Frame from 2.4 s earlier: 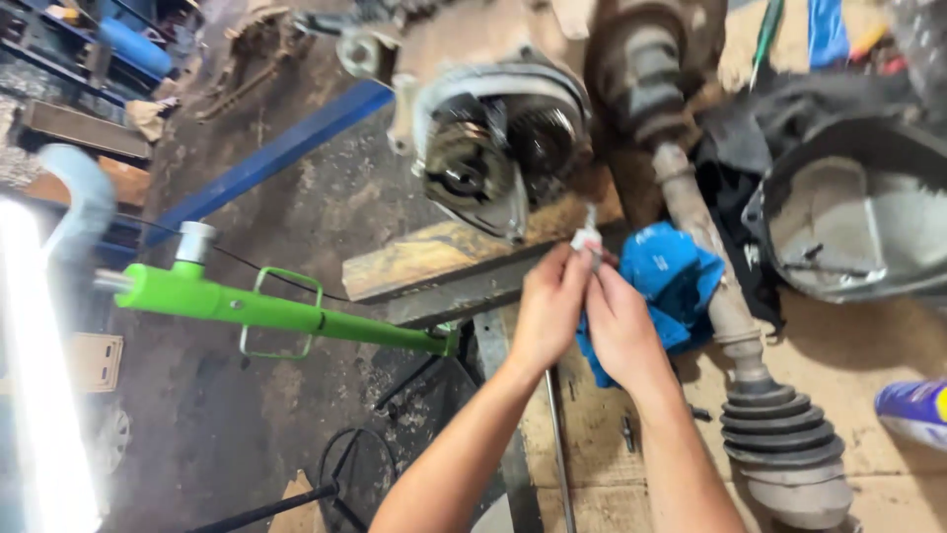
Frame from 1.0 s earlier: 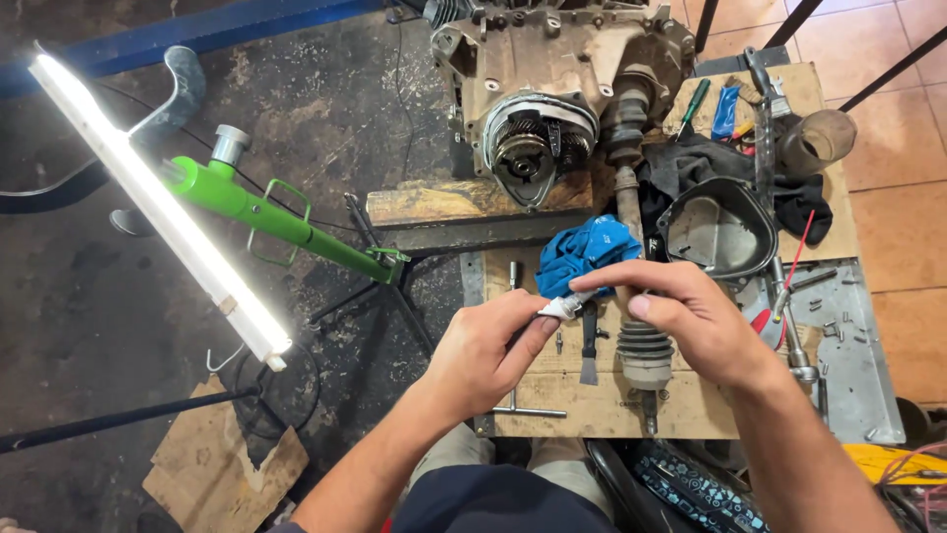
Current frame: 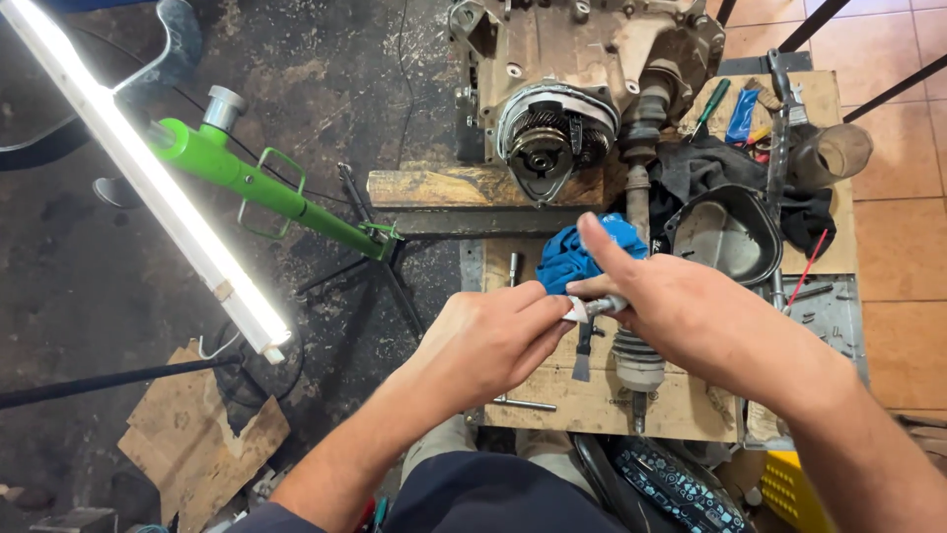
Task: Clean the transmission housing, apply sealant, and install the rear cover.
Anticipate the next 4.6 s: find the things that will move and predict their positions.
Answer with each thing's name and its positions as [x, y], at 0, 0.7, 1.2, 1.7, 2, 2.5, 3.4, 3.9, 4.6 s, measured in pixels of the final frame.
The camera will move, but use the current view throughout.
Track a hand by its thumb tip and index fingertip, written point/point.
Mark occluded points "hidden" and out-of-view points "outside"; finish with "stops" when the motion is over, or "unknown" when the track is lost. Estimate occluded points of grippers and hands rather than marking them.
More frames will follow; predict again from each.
small sealant tube with nozzle: [577, 309] [595, 311] [616, 312] [618, 302] [614, 305] [574, 302] [539, 306] [544, 321] [544, 321]
left hand: [564, 329]/[558, 322] [559, 286]/[574, 278] [587, 280]/[595, 273] [583, 278]/[600, 266] [596, 287]/[598, 273] [559, 288]/[569, 275] [529, 293]/[536, 283] [531, 300]/[537, 293] [532, 299]/[538, 293]
right hand: [618, 320]/[584, 224] [616, 309]/[617, 230] [625, 307]/[629, 218] [631, 299]/[650, 198] [635, 295]/[644, 213] [592, 275]/[584, 224] [683, 133]/[618, 146] [682, 119]/[614, 137] [668, 94]/[611, 120]

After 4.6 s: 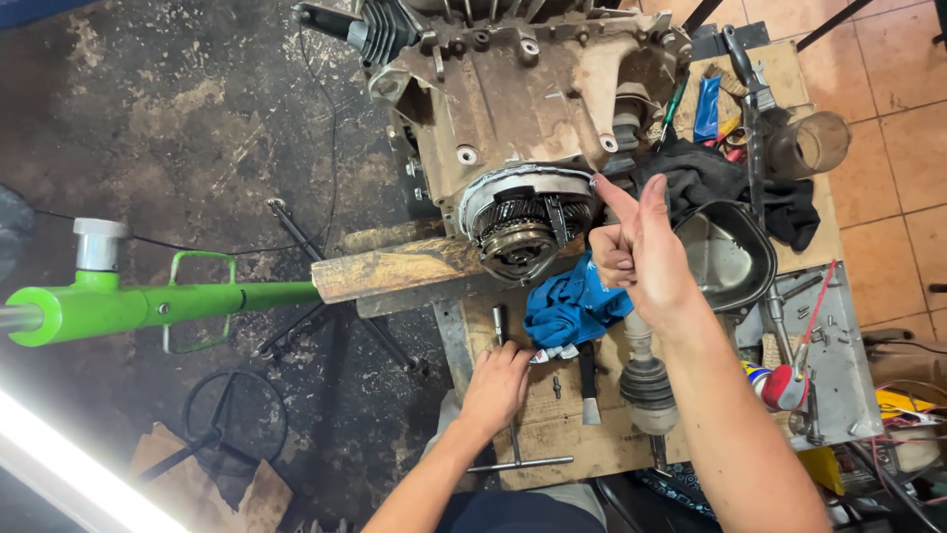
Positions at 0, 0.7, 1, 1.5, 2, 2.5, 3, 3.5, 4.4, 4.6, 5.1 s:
left hand: [529, 369]/[533, 358] [524, 370]/[528, 361] [517, 369]/[522, 360] [508, 372]/[517, 359] [507, 377]/[516, 360] [495, 381]/[506, 365] [491, 392]/[500, 372] [487, 393]/[489, 383] [478, 398]/[483, 390] [480, 400]/[482, 393] [475, 406]/[479, 395]
right hand: [666, 179]/[589, 185] [611, 163]/[550, 174] [568, 169]/[530, 174] [496, 240]/[513, 171] [451, 261]/[494, 189] [404, 270]/[465, 190] [407, 273]/[454, 192] [404, 283]/[445, 203] [415, 292]/[446, 216] [414, 296]/[445, 222] [419, 299]/[445, 228]

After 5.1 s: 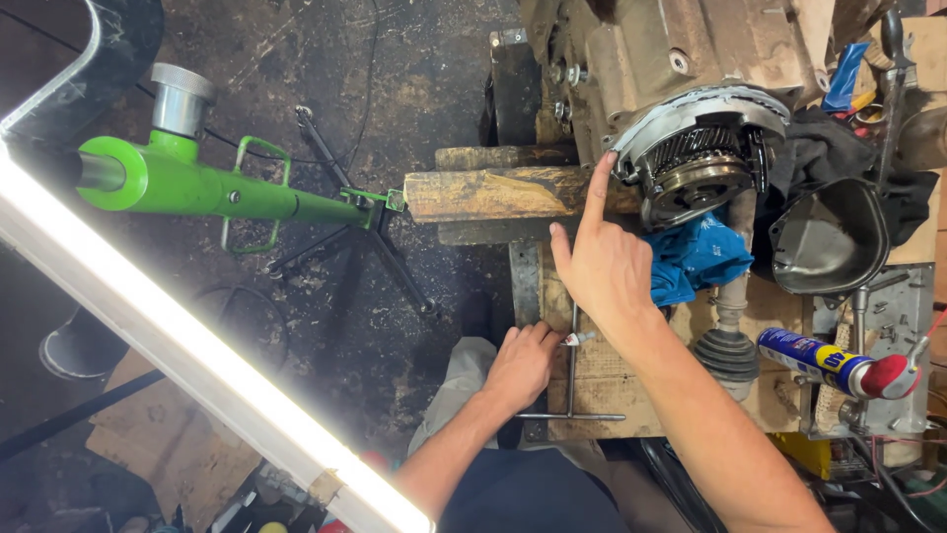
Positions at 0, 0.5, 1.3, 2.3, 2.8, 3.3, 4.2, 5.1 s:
left hand: [554, 354]/[558, 344] [549, 359]/[556, 345] [563, 349]/[562, 340] [565, 325]/[562, 320] [524, 275]/[539, 261] [557, 192]/[583, 168] [542, 200]/[581, 166] [541, 201]/[581, 168]
right hand: [555, 230]/[613, 152] [555, 235]/[606, 159] [569, 244]/[601, 200] [583, 211]/[629, 192] [574, 209]/[617, 189] [568, 208]/[606, 180] [561, 226]/[601, 193] [556, 233]/[588, 193]

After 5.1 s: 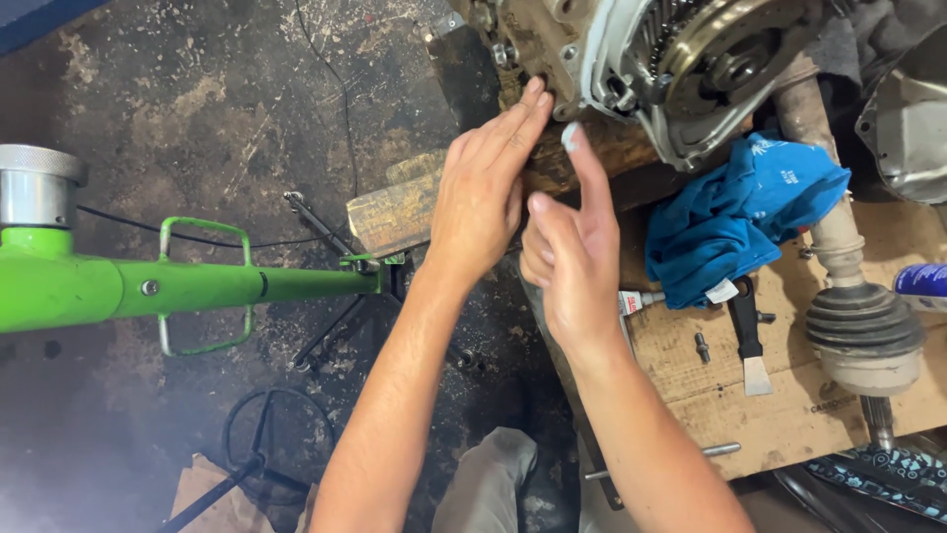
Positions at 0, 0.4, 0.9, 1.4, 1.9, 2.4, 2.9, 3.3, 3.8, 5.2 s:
left hand: [513, 171]/[546, 99] [566, 166]/[567, 95] [563, 159]/[548, 109] [617, 154]/[594, 158] [600, 154]/[578, 164] [602, 155]/[593, 145] [598, 157]/[586, 145] [611, 153]/[589, 141] [596, 156]/[575, 140] [595, 162]/[566, 118]
right hand: [538, 199]/[568, 133] [675, 257]/[716, 207] [817, 124]/[886, 46] [845, 55]/outside [809, 85]/outside [842, 55]/outside [787, 110]/[832, 25] [730, 137]/[797, 53] [720, 148]/[755, 74] [668, 184]/[723, 114]

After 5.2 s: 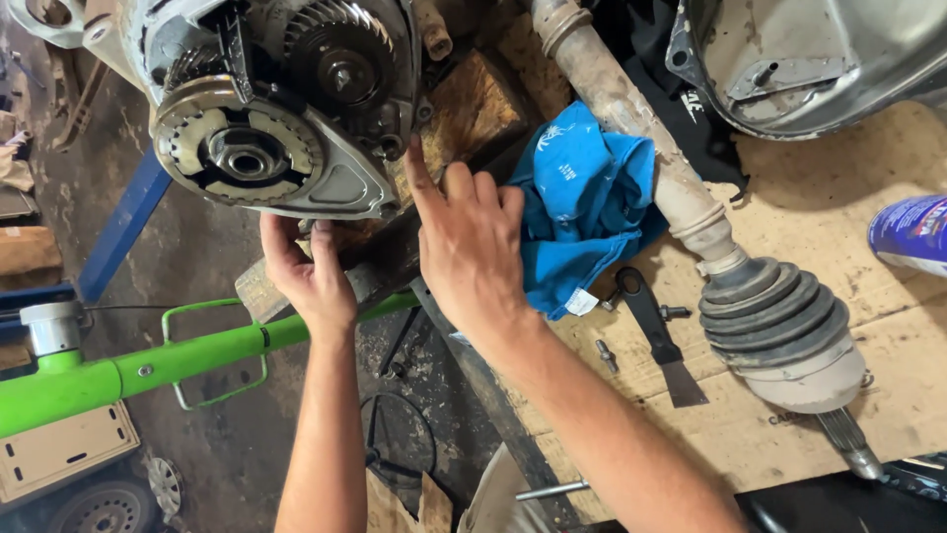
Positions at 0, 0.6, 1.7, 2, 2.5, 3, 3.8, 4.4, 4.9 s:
left hand: [318, 221]/[279, 190] [319, 224]/[272, 187] [319, 226]/[274, 191] [318, 227]/[274, 190] [316, 226]/[272, 191] [316, 226]/[273, 190] [316, 228]/[276, 192] [315, 237]/[285, 204] [317, 243]/[310, 217]
right hand: [429, 209]/[410, 136] [400, 247]/[389, 207] [418, 224]/[419, 148] [409, 223]/[413, 147] [387, 240]/[392, 187] [392, 236]/[400, 160] [427, 208]/[422, 122] [450, 159]/[432, 74] [437, 77]/outside

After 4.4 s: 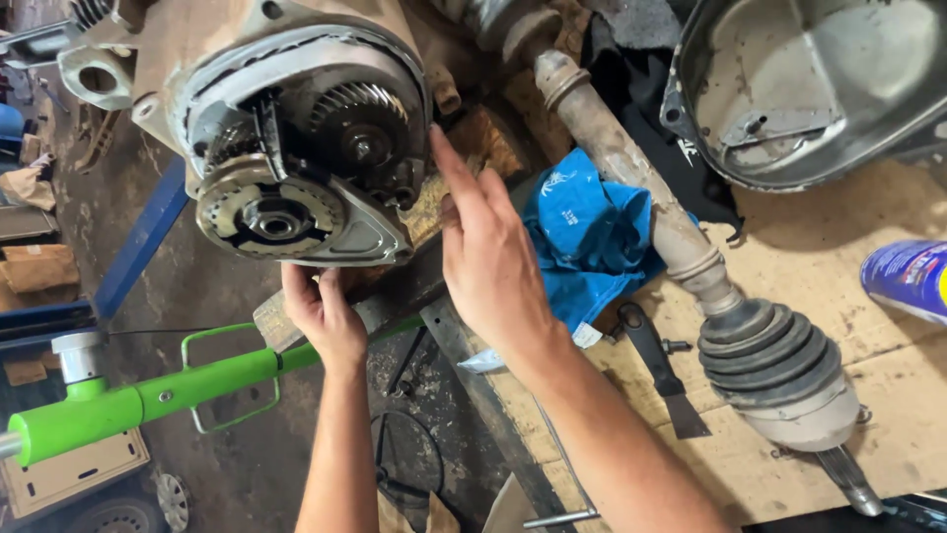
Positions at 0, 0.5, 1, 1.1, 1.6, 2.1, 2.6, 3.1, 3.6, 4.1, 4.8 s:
left hand: [328, 269]/[300, 238] [329, 274]/[323, 250] [294, 264]/[280, 225] [288, 264]/[274, 222] [279, 269]/[268, 223] [255, 276]/[243, 226] [244, 283]/[234, 229] [236, 290]/[223, 235] [249, 294]/[226, 235] [261, 299]/[229, 238] [286, 289]/[243, 237]
right hand: [455, 206]/[438, 132] [442, 140]/[398, 61] [398, 67]/[331, 23] [371, 54]/[302, 18] [248, 48]/[198, 43] [167, 105]/[142, 119] [140, 115]/[147, 131] [138, 153]/[155, 159] [143, 180]/[166, 193] [192, 209]/[212, 214] [292, 294]/[311, 275]

